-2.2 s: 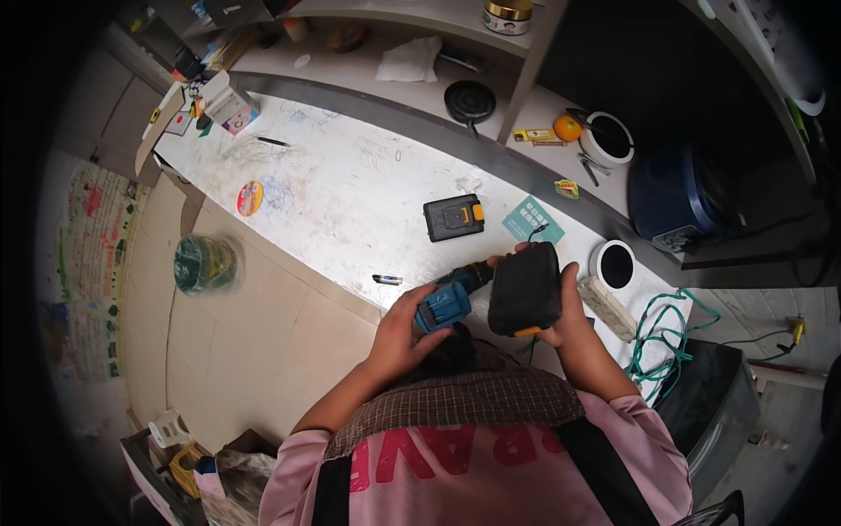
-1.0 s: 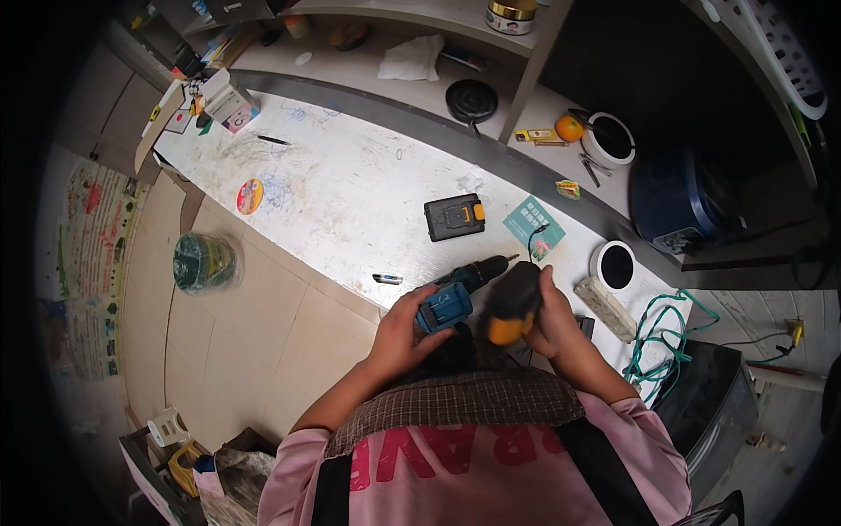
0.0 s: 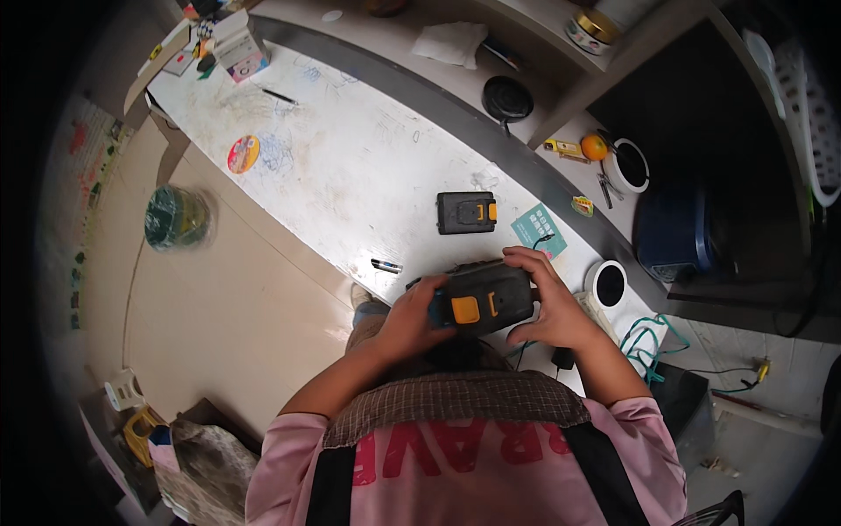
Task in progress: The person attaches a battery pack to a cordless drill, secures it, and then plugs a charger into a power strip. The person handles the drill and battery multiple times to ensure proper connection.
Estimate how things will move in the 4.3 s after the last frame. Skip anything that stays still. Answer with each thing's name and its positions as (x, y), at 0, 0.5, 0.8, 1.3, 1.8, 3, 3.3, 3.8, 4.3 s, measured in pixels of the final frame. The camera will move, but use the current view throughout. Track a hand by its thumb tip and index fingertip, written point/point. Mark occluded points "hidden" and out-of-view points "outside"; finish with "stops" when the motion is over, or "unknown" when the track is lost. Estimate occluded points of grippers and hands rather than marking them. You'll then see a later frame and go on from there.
blue and black cordless drill: (432, 310) (459, 297) (467, 290) (479, 290) (488, 289) (482, 289) stops
black battery pack with orange latch: (486, 299) (485, 310) (485, 294) (510, 297) (515, 286) (507, 280) (504, 286) (501, 282) (503, 277)
left hand: (453, 330)/(445, 279) (484, 324)/(490, 289) (490, 310)/(496, 292) (491, 314)/(499, 294) (498, 309)/(503, 297) (492, 308)/(504, 295) (488, 313)/(500, 296) (491, 304)/(505, 293) (493, 305)/(503, 293)
right hand: (505, 341)/(505, 260) (494, 343)/(470, 268) (490, 324)/(474, 251) (513, 324)/(505, 248) (503, 322)/(514, 244) (499, 322)/(504, 237) (501, 326)/(501, 243) (495, 322)/(501, 241) (489, 314)/(500, 245)

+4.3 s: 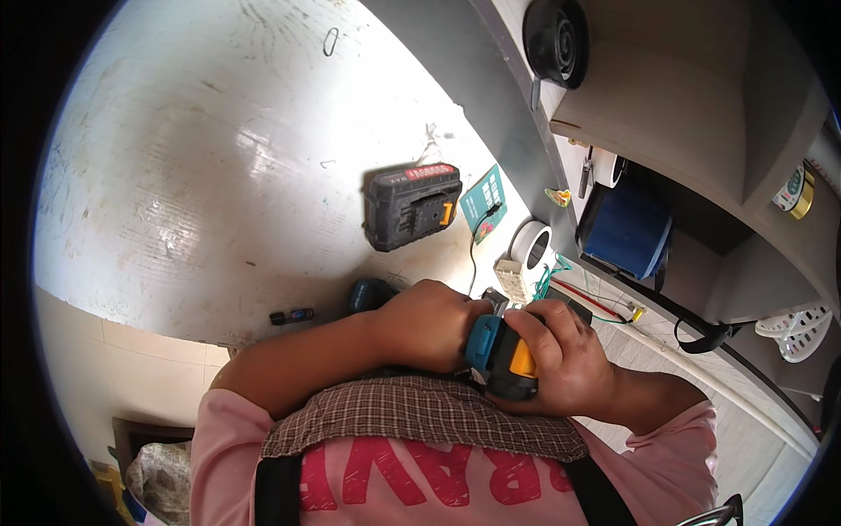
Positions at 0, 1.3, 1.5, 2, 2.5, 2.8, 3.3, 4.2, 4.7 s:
blue and black cordless drill: (444, 325) (439, 333) (438, 335) (444, 334) (443, 337) (441, 338) (442, 337) (435, 333) (410, 326)
black battery pack with orange latch: (514, 359) (519, 353) (519, 355) (523, 353) (526, 351) (529, 346) (529, 345) (511, 347) (490, 355)
right hand: (493, 392)/(509, 313) (504, 388)/(499, 318) (506, 387)/(493, 318) (504, 384)/(511, 311) (511, 375)/(521, 303) (509, 369)/(532, 301) (507, 370)/(533, 298) (505, 376)/(494, 298) (480, 375)/(465, 300)

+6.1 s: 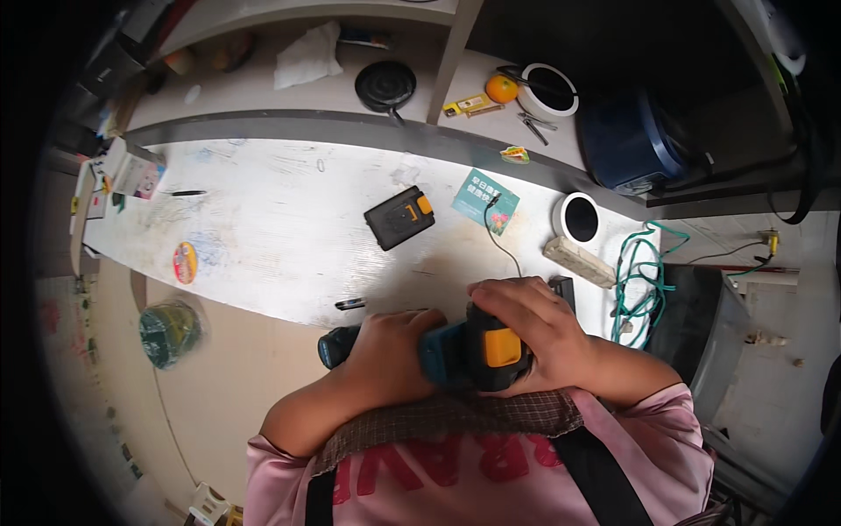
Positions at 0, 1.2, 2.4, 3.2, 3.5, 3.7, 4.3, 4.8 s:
blue and black cordless drill: (414, 355) (414, 416) (416, 331) (417, 328) (421, 327) stops
black battery pack with orange latch: (497, 347) (508, 420) (461, 275) (461, 277) (460, 279) stops
left hand: (450, 358)/(444, 330) (460, 403)/(456, 374) (423, 344)/(405, 313) (431, 346)/(420, 337) stops
right hand: (486, 379)/(480, 294) (499, 440)/(486, 390) (458, 298)/(456, 248) (462, 297)/(456, 250) (459, 299)/(452, 254) (458, 302)/(448, 260) (460, 301)/(446, 263) (465, 302)/(446, 264)

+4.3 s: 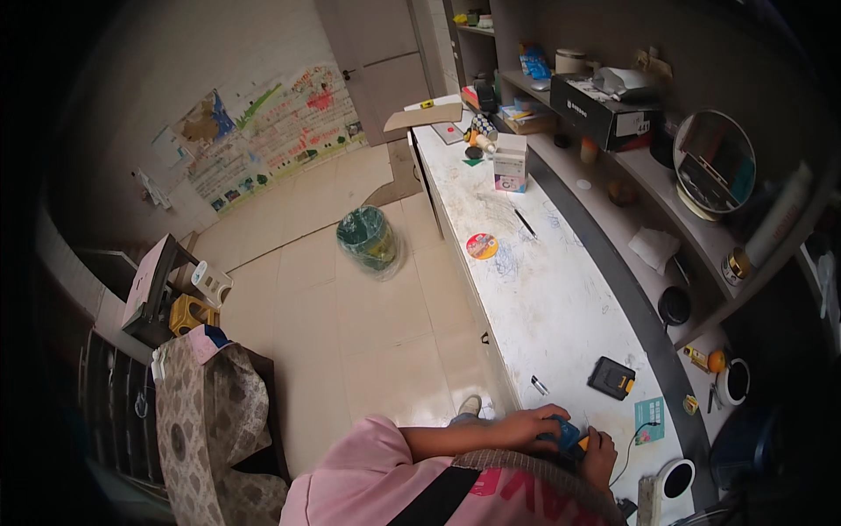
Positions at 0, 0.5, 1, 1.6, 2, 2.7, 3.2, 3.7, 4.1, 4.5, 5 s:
blue and black cordless drill: (562, 435) (565, 437) (566, 434) (565, 436) (537, 428) (565, 437) (554, 437) (546, 434) (548, 436) (545, 434) (541, 435)
black battery pack with orange latch: (582, 444) (583, 445) (582, 443) (581, 444) (557, 438) (581, 445) (573, 448) stops
left hand: (550, 449)/(551, 438) (551, 449)/(550, 438) (552, 447)/(552, 436) (551, 449)/(550, 436) (533, 445)/(534, 432) (549, 448)/(551, 436) (543, 449)/(543, 438) (547, 437)/(550, 417) (550, 434)/(552, 415) (545, 435)/(554, 410) (528, 454)/(547, 418)
right hand: (569, 458)/(593, 428) (570, 461)/(592, 429) (570, 459)/(592, 428) (570, 459)/(591, 428) (558, 451)/(576, 428) (568, 457)/(591, 430) stops

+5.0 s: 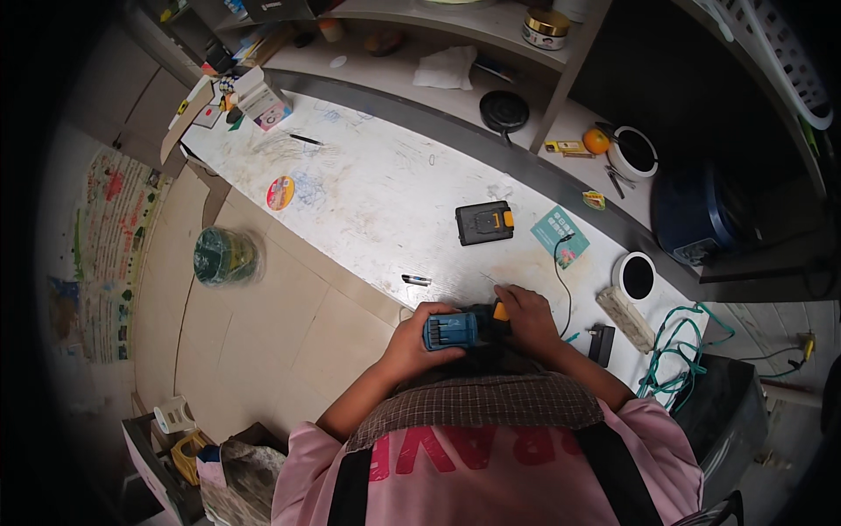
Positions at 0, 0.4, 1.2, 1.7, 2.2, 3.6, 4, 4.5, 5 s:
blue and black cordless drill: (453, 330) (454, 330) (453, 330) (453, 328) (462, 307) (453, 315) (449, 323) (453, 332) (452, 332)
black battery pack with orange latch: (498, 316) (497, 315) (498, 316) (499, 315) (543, 301) (540, 310) (535, 321) (536, 337) (528, 340)
left hand: (456, 355)/(446, 310) (457, 352)/(444, 311) (458, 353)/(445, 311) (461, 352)/(450, 305) (469, 329)/(461, 298) (476, 341)/(464, 294) (474, 343)/(465, 298) (483, 349)/(473, 307) (486, 347)/(476, 304)
right hand: (500, 333)/(499, 288) (503, 333)/(499, 291) (499, 334)/(499, 291) (501, 334)/(502, 287) (545, 304)/(537, 251) (527, 362)/(519, 258) (519, 367)/(517, 264) (518, 380)/(517, 277) (510, 382)/(509, 277)

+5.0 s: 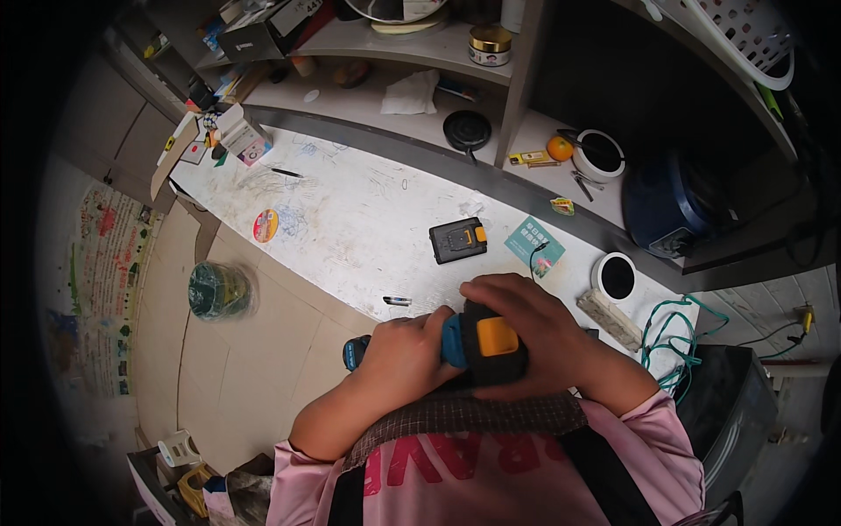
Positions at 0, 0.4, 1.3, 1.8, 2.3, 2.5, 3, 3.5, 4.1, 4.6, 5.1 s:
blue and black cordless drill: (427, 345) (423, 337) (423, 338) (436, 351) (432, 360) (431, 360) (427, 354) (430, 355) (441, 360) (442, 364) (423, 357)
black battery pack with orange latch: (493, 345) (484, 338) (487, 337) (543, 341) (517, 383) (509, 403) (529, 381) (555, 392) (559, 387) (566, 396) (523, 322)
left hand: (461, 357)/(448, 316) (459, 348)/(451, 315) (461, 344)/(448, 322) (457, 360)/(445, 336) (451, 371)/(439, 341) (446, 374)/(437, 344) (443, 367)/(428, 340) (443, 368)/(431, 340) (456, 367)/(447, 342) (455, 371)/(446, 344) (437, 370)/(424, 342)
right hand: (482, 387)/(467, 285) (490, 379)/(455, 276) (479, 382)/(482, 313) (585, 370)/(546, 277) (536, 442)/(514, 354) (516, 456)/(486, 392) (557, 395)/(501, 333) (580, 377)/(539, 369) (601, 358)/(551, 346) (629, 370)/(550, 362) (537, 303)/(524, 278)

